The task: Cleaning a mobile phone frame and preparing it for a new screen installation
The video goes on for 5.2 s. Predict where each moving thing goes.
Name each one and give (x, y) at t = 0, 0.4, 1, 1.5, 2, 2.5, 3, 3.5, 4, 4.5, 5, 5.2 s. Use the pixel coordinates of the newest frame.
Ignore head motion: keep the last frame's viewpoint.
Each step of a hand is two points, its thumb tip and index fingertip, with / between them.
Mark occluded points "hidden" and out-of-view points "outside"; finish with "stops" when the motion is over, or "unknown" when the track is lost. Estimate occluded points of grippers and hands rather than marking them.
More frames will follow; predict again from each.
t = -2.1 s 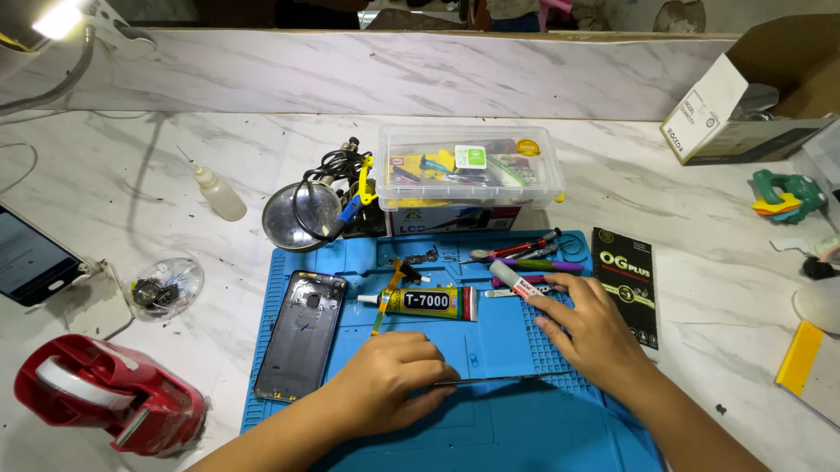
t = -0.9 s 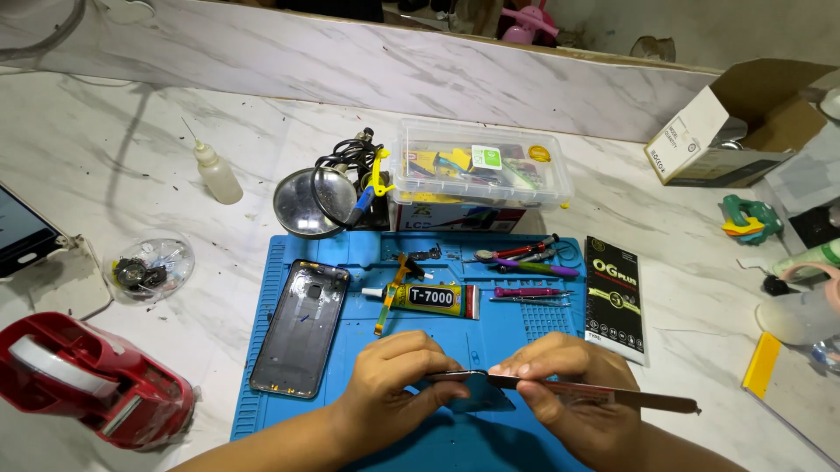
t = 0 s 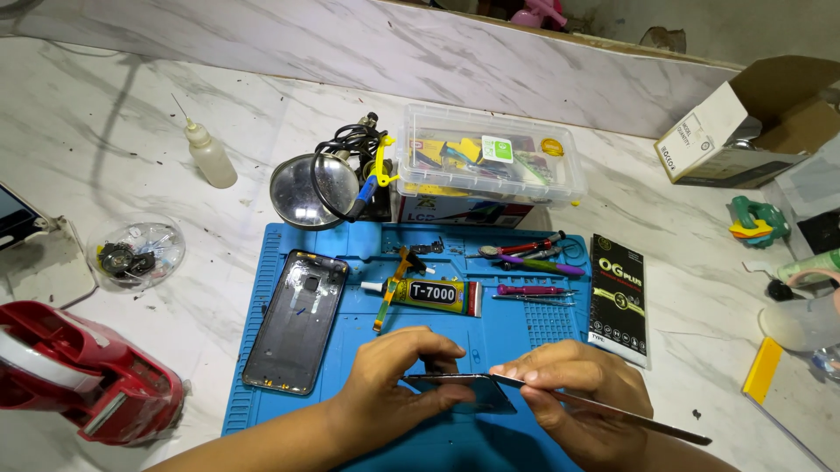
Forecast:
cracked black phone screen: (470, 391) (472, 395) (454, 383) (452, 356) (447, 360) (438, 368) (439, 368) (438, 372) (392, 363) (403, 381) (427, 369) (442, 334)
flat metal opening tool with red and white label: (601, 409) (588, 426) (568, 424) (495, 374) (496, 379) (571, 418) (551, 431) (563, 419) (489, 384) (446, 417) (536, 352) (544, 329)
left hand: (472, 397)/(456, 355) (475, 402)/(455, 387) (470, 399)/(457, 378) (468, 377)/(429, 290) (469, 379)/(422, 278) (469, 391)/(457, 374) (470, 391)/(451, 381) (471, 393)/(454, 383) (409, 298)/(428, 283) (434, 343)/(432, 337) (445, 378)/(489, 394) (430, 371)/(442, 380)
right hand: (528, 393)/(526, 379) (518, 402)/(521, 396) (508, 401)/(511, 398) (512, 405)/(509, 391) (509, 402)/(509, 388) (521, 399)/(523, 385) (519, 402)/(519, 396) (521, 393)/(525, 396) (503, 400)/(504, 393) (460, 440)/(458, 428) (488, 355)/(484, 370) (505, 328)/(496, 327)

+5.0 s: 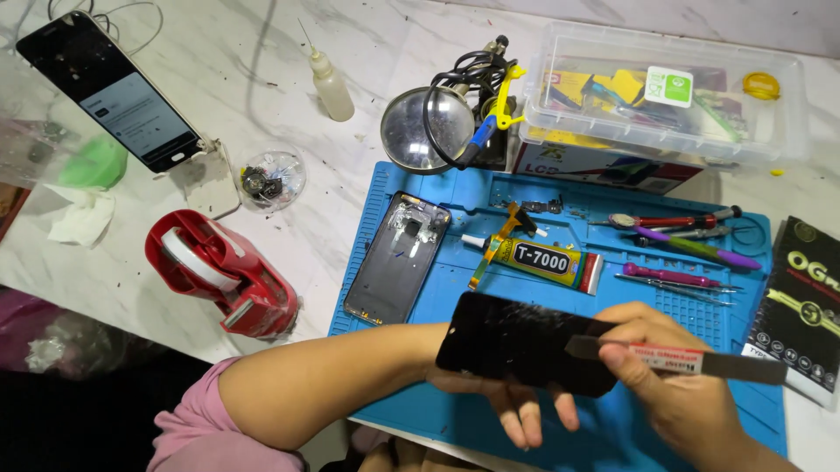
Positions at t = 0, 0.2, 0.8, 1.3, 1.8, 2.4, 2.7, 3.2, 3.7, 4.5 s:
cracked black phone screen: (528, 344) (552, 310) (547, 336) (571, 368) (569, 374) (562, 392) (572, 375) (577, 372) (580, 376) (580, 380)
flat metal opening tool with red and white label: (675, 361) (692, 333) (769, 341) (801, 426) (800, 439) outside outside (801, 470) outside (633, 444)
left hand: (548, 362)/(597, 387) (531, 347)/(543, 358) (546, 321)/(532, 322) (576, 377)/(570, 363) (578, 390)/(575, 373) (583, 405)/(580, 384) (576, 374)/(576, 363) (579, 373)/(576, 361) (581, 366)/(574, 369) (578, 377)/(572, 373)
right hand: (606, 348)/(597, 362) (634, 319)/(622, 316) (714, 311)/(704, 300) (688, 398)/(691, 384) (674, 411)/(682, 404) (674, 447)/(678, 439) (673, 453)/(673, 438) (671, 438)/(664, 433) (679, 470)/(646, 456) outside/(637, 461)

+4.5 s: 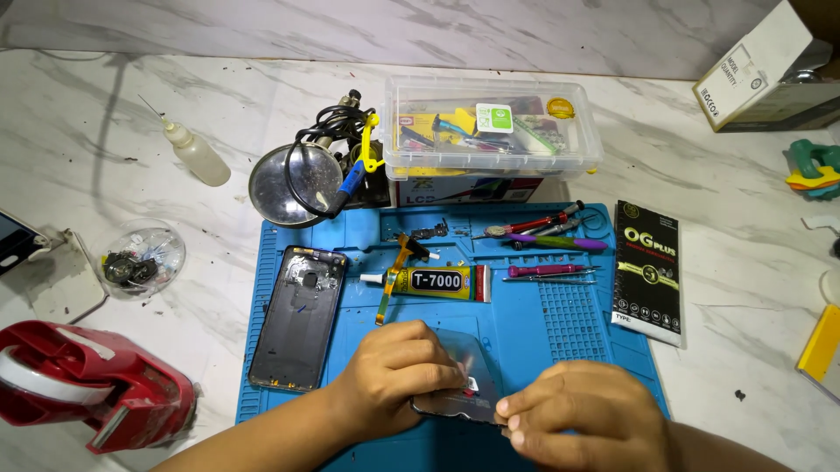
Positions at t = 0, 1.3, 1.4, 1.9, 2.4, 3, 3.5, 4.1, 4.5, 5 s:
cracked black phone screen: (467, 385) (465, 380) (467, 379) (466, 387) (469, 398) stops
flat metal opening tool with red and white label: (509, 431) (604, 427) (603, 422) (602, 454) (505, 440) (507, 443) (506, 445) (508, 450) (504, 443) (504, 445)
left hand: (464, 384)/(461, 381) (456, 379)/(459, 370) (455, 375)/(458, 371) (456, 385)/(461, 378) (467, 390)/(464, 394) (464, 394)/(466, 395) stops
right hand: (530, 464)/(517, 446) (516, 422)/(515, 418) (519, 419)/(519, 416) (503, 437)/(516, 435) (514, 452)/(523, 450) (506, 449)/(510, 458) (509, 460)/(514, 462) (505, 457)/(517, 462) (512, 459)/(511, 461) (523, 470)/(515, 464)

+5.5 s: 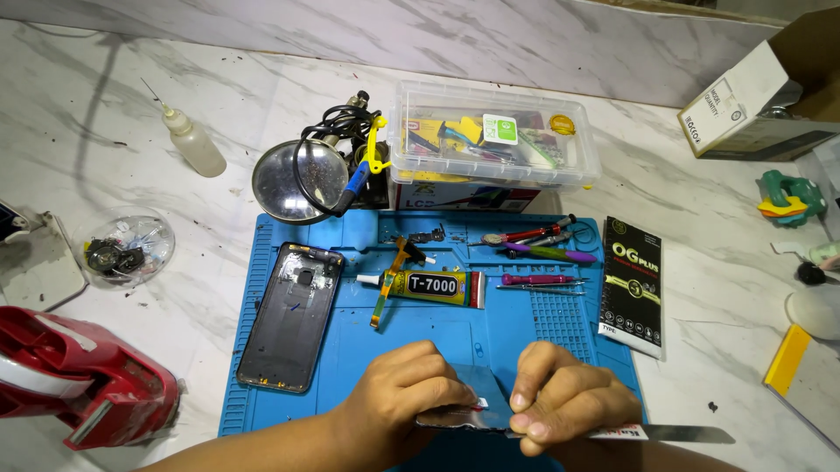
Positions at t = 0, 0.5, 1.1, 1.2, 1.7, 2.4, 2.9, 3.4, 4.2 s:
flat metal opening tool with red and white label: (617, 433) (612, 461) (509, 444) (506, 445) (505, 446) (500, 449) (496, 454) (613, 442) (581, 452)
right hand: (524, 451)/(533, 439) (524, 456)/(530, 448) (517, 463)/(522, 462) (504, 459)/(518, 462) (534, 468)/(513, 459) (509, 452)/(509, 467) (506, 455)/outside (562, 444)/(555, 434) (504, 432)/(501, 424)

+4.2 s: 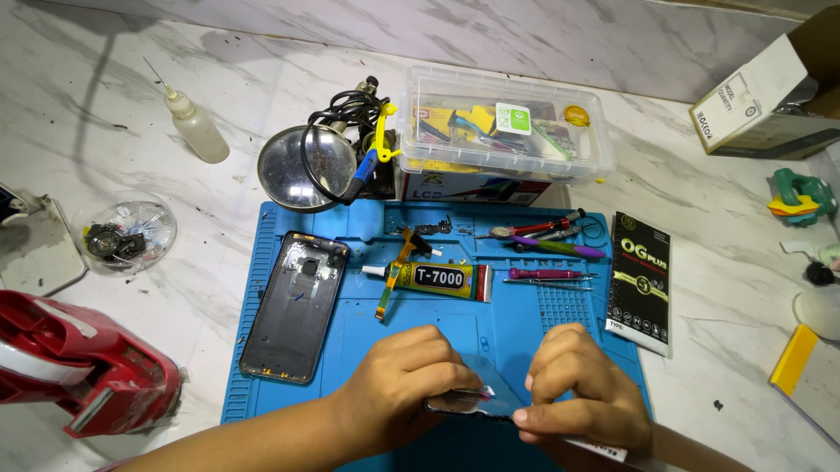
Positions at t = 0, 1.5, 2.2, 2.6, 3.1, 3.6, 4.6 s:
cracked black phone screen: (480, 393) (453, 345) (452, 344) (446, 359) (434, 376) (431, 375) (426, 347)
flat metal opening tool with red and white label: (597, 448) (560, 391) (542, 414) (547, 425) (554, 441) (562, 457) (479, 390)
left hand: (484, 398)/(480, 388) (448, 347)/(443, 288) (452, 351)/(448, 295) (471, 401)/(444, 292) (462, 420)/(401, 304) (453, 414)/(402, 304) (423, 342)/(369, 249)
right hand: (517, 426)/(514, 418) (560, 399)/(561, 392) (523, 410)/(507, 398) (506, 454)/(484, 407) (488, 453)/(471, 423) (486, 424)/(476, 406) (497, 415)/(488, 403)

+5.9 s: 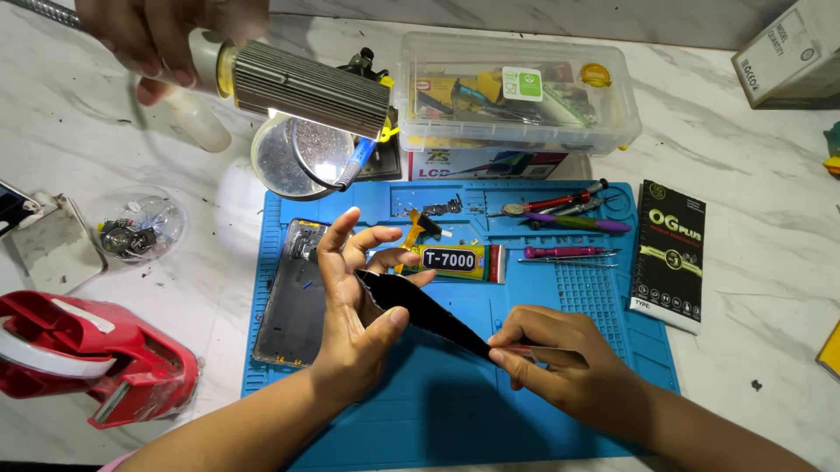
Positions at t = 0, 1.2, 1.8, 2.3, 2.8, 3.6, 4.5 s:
cracked black phone screen: (427, 315) (435, 326) (482, 337) (491, 338) (494, 343) (497, 347) (489, 341)
flat metal opening tool with red and white label: (541, 354) (556, 406) (582, 378) (564, 351) (582, 361) (595, 381) (567, 369)
left hand: (403, 307)/(356, 216) (422, 298)/(389, 251) (468, 326)/(471, 341) (470, 332)/(486, 336) (472, 338)/(483, 338) stops
right hand: (494, 357)/(499, 366) (499, 385)/(509, 391) (528, 363)/(520, 359) (522, 350)/(523, 357) (539, 357)/(538, 355) (555, 373)/(548, 369) (526, 360)/(521, 357)

